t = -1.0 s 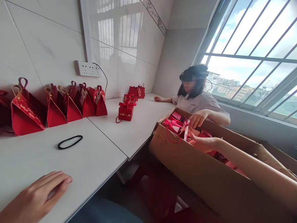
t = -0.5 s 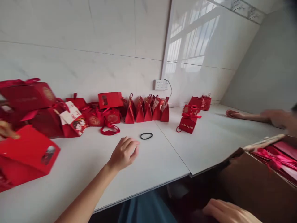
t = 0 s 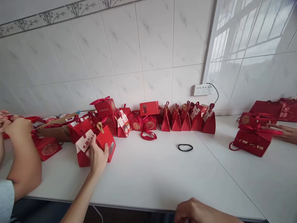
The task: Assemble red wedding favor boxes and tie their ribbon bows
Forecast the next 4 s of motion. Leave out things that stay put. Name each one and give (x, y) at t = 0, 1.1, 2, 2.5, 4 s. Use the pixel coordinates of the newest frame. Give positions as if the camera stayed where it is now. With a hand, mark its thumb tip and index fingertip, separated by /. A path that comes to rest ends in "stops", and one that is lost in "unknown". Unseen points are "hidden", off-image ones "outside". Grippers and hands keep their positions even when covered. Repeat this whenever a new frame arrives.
red window favor box with gold loop: (106, 142) (171, 147) stops
left hand: (106, 142)/(95, 135) (167, 150)/(165, 136) (169, 148)/(173, 143) (168, 147)/(172, 139) (169, 147)/(175, 141)

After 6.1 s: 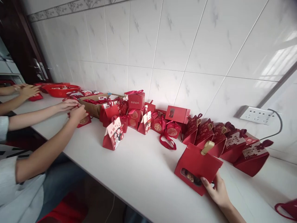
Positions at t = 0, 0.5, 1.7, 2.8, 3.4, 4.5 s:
red window favor box with gold loop: (197, 168) (191, 164) (182, 158) (191, 154) (191, 154) (198, 155)
right hand: (201, 173)/(205, 171) (196, 172)/(196, 164) (189, 164)/(187, 165) (197, 155)/(196, 152) (201, 154)/(187, 152) (204, 158)/(201, 152)

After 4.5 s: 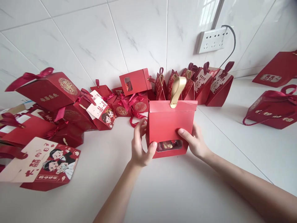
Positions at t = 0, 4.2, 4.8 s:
large bride-and-groom favor box with red loop: (45, 164) (54, 162) (167, 139)
left hand: (156, 142)/(148, 123) (41, 169)/(36, 171) (161, 134)/(160, 125)
right hand: (178, 128)/(174, 120) (200, 180)/(201, 176) (177, 126)/(176, 121)

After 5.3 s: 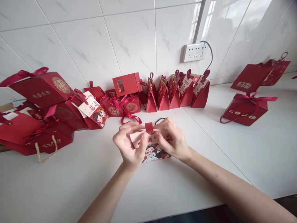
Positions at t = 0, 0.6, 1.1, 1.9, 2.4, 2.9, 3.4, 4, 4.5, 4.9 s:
left hand: (146, 134)/(135, 127) (145, 134)/(150, 127) (146, 134)/(151, 126) (147, 134)/(149, 127) (147, 134)/(148, 127) (146, 135)/(148, 128) (147, 136)/(148, 129) (146, 135)/(148, 131) (146, 135)/(151, 131) (147, 136)/(152, 129)

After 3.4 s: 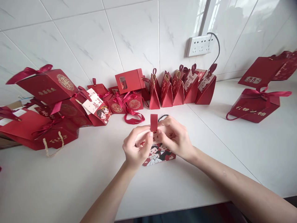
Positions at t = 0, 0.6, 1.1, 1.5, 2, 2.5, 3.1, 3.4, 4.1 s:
large bride-and-groom favor box with red loop: (157, 148) (156, 148) (157, 148) (157, 148) (157, 149) (156, 149) (157, 149) (157, 149) (148, 138)
left hand: (150, 133)/(151, 126) (149, 132)/(151, 128) (149, 132)/(154, 127) (150, 133)/(155, 126) (150, 130)/(155, 124) (149, 130)/(155, 125) (150, 132)/(155, 128) (151, 132)/(155, 129) (133, 121)/(126, 113)
right hand: (158, 130)/(157, 131) (158, 131)/(155, 125) (158, 129)/(152, 127) (158, 131)/(153, 128) (157, 128)/(155, 129) (158, 128)/(156, 130) (158, 128)/(157, 132) (157, 130)/(156, 132) (159, 135)/(154, 126)

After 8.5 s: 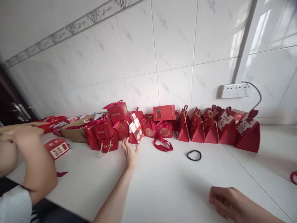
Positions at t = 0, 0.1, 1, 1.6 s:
red hexagonal favor box with ribbon bow: (117, 111) (117, 111) (122, 105) (188, 155)
left hand: (136, 145)/(130, 137) (131, 144)/(123, 138) (131, 113)/(111, 105) (184, 161)/(183, 165)

